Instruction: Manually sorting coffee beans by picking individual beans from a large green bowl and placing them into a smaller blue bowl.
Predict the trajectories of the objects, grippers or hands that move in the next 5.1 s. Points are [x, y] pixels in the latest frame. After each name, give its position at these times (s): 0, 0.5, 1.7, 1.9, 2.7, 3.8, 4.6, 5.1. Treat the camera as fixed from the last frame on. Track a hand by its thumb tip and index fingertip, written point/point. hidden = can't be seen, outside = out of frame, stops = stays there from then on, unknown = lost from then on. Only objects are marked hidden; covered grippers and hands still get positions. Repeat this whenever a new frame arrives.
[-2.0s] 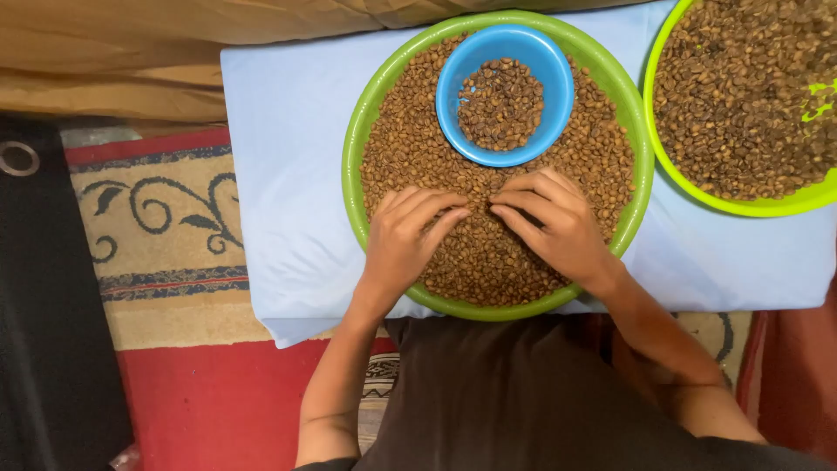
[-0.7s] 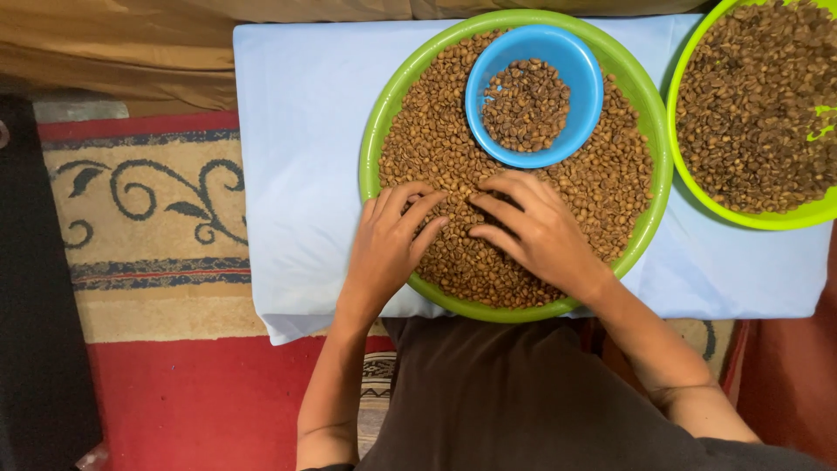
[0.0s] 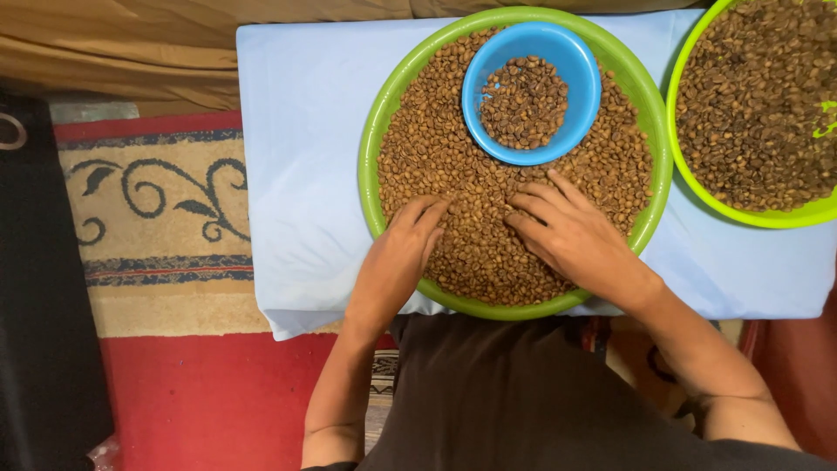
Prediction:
brown coffee bean: hidden hidden hidden hidden hidden [502, 251] [517, 124] hidden
left hand: [439, 230]/[446, 200] [464, 263]/[462, 198] [485, 247]/[485, 204] [465, 224]/[469, 193] [448, 241]/[461, 215] [500, 258]/[502, 246] [515, 126]/[511, 127] [480, 174]/[481, 168]
right hand: [523, 233]/[513, 218] [567, 240]/[564, 208] [564, 234]/[539, 219] [527, 261]/[515, 250] [509, 239]/[497, 232] [529, 239]/[524, 231] [544, 232]/[546, 224] [542, 229]/[537, 218]

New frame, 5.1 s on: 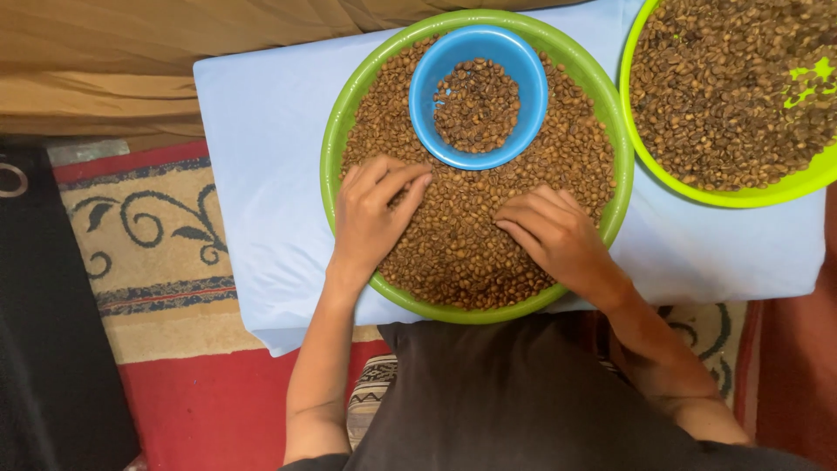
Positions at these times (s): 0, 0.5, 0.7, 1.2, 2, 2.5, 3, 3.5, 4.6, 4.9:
brown coffee bean: hidden hidden hidden hidden hidden [507, 231] [473, 174] [466, 133] hidden hidden
left hand: [429, 177]/[428, 171] [471, 232]/[474, 222] [466, 226]/[468, 218] [457, 205]/[460, 199] [462, 224]/[464, 212] [501, 228]/[504, 223] [467, 178]/[478, 166] [463, 136]/[456, 134] [465, 225]/[420, 169] [470, 223]/[429, 165]
right hand: [500, 224]/[495, 213] [491, 230]/[487, 204] [496, 218]/[496, 192] [521, 221]/[522, 212] [520, 232]/[523, 222] [512, 231]/[509, 227] [523, 213]/[523, 205] [533, 191]/[538, 180] [504, 217]/[525, 156] [466, 238]/[480, 176]

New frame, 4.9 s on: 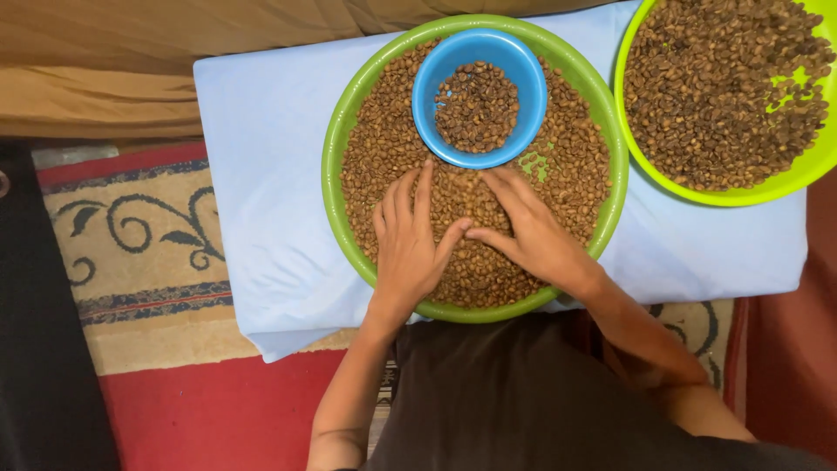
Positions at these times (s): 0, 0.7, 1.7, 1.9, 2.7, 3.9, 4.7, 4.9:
brown coffee bean: hidden hidden hidden hidden [474, 193] [481, 197] [479, 118] [472, 118]
left hand: [470, 219]/[429, 162] [466, 221]/[436, 167] [468, 243]/[405, 181] [473, 240]/[413, 174] [459, 217]/[413, 163] [449, 212]/[431, 173] [497, 230]/[475, 179] [525, 237]/[503, 181]
right hand: [466, 234]/[478, 173] [479, 236]/[468, 207] [455, 222]/[444, 209] [455, 215]/[456, 209] [479, 200]/[477, 189] [489, 200]/[482, 192] [486, 126]/[487, 116] [477, 122]/[476, 109]

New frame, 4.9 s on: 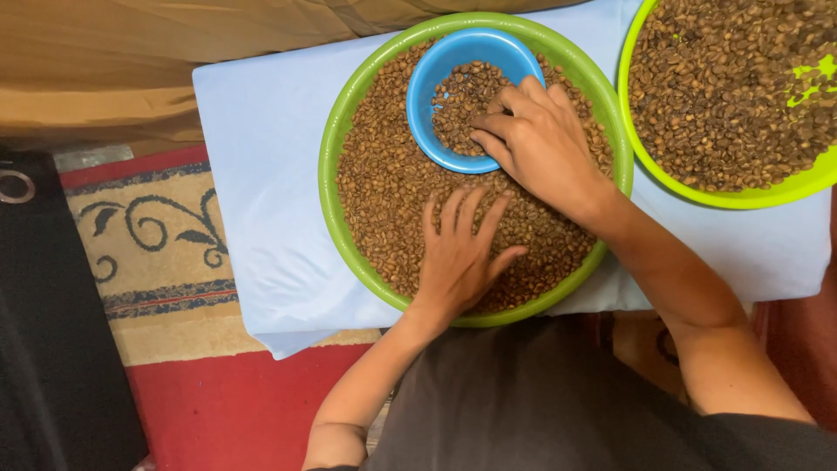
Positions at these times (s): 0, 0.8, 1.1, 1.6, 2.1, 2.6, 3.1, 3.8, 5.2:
left hand: [526, 247]/[503, 191] [557, 300]/[577, 236] [530, 278]/[543, 230] [461, 267]/[462, 220] [431, 251]/[421, 174] [436, 267]/[393, 197] [477, 261]/[430, 188] [457, 250]/[407, 184] [461, 253]/[413, 185]
right hand: [477, 133]/[476, 119] [602, 218]/[569, 171] [560, 212]/[546, 175] [516, 225]/[476, 199] [518, 255]/[480, 244] [528, 205]/[525, 194] [539, 206]/[537, 196] [541, 169]/[543, 162] [540, 213]/[538, 193]

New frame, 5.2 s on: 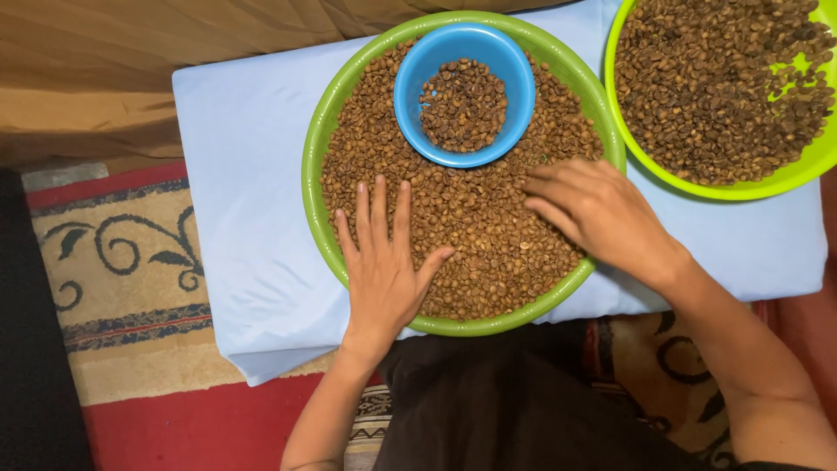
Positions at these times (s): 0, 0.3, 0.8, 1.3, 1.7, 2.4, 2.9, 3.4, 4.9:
brown coffee bean: hidden hidden hidden [529, 157] [540, 159] [508, 137] [496, 138] hidden hidden
left hand: [456, 250]/[406, 184] [446, 239]/[397, 175] [448, 238]/[399, 175] [447, 238]/[400, 176] [448, 237]/[402, 176] [472, 249]/[425, 184] [512, 240]/[455, 181] [540, 244]/[494, 179] [404, 297]/[391, 274]
right hand: [531, 208]/[528, 190] [535, 156]/[538, 152] [542, 167]/[544, 159] [536, 165]/[538, 158] [546, 167]/[548, 162] [516, 142]/[511, 134] [503, 148]/[501, 136] [541, 205]/[534, 183] [431, 314]/[430, 287]

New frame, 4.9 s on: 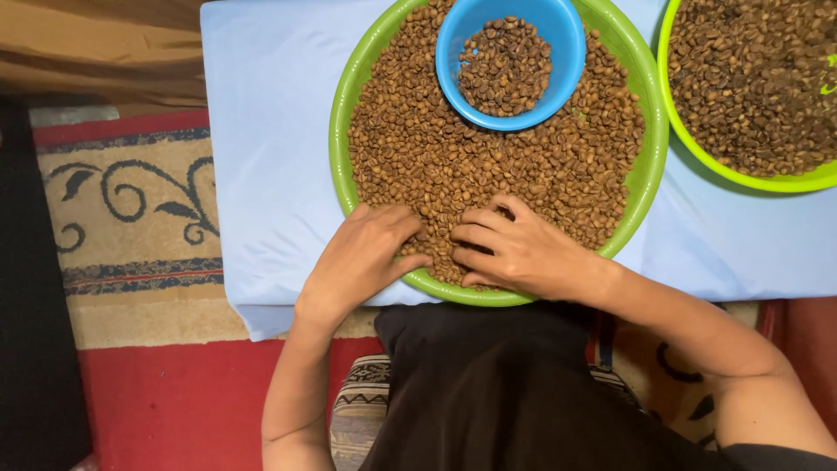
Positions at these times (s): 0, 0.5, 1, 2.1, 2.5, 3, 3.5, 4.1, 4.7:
left hand: [430, 261]/[418, 236] [426, 222]/[423, 209] [487, 245]/[502, 195] [425, 206]/[448, 187] [380, 180]/[385, 162] [404, 193]/[411, 187] [422, 190]/[413, 185] [437, 211]/[429, 198] [451, 201]/[452, 189]
right hand: [458, 280]/[458, 254] [517, 235]/[509, 221] [512, 224]/[504, 211] [534, 214]/[522, 195] [474, 203]/[481, 197] [451, 175]/[444, 178] [488, 190]/[490, 185] [465, 213]/[474, 205] [515, 188]/[502, 186]

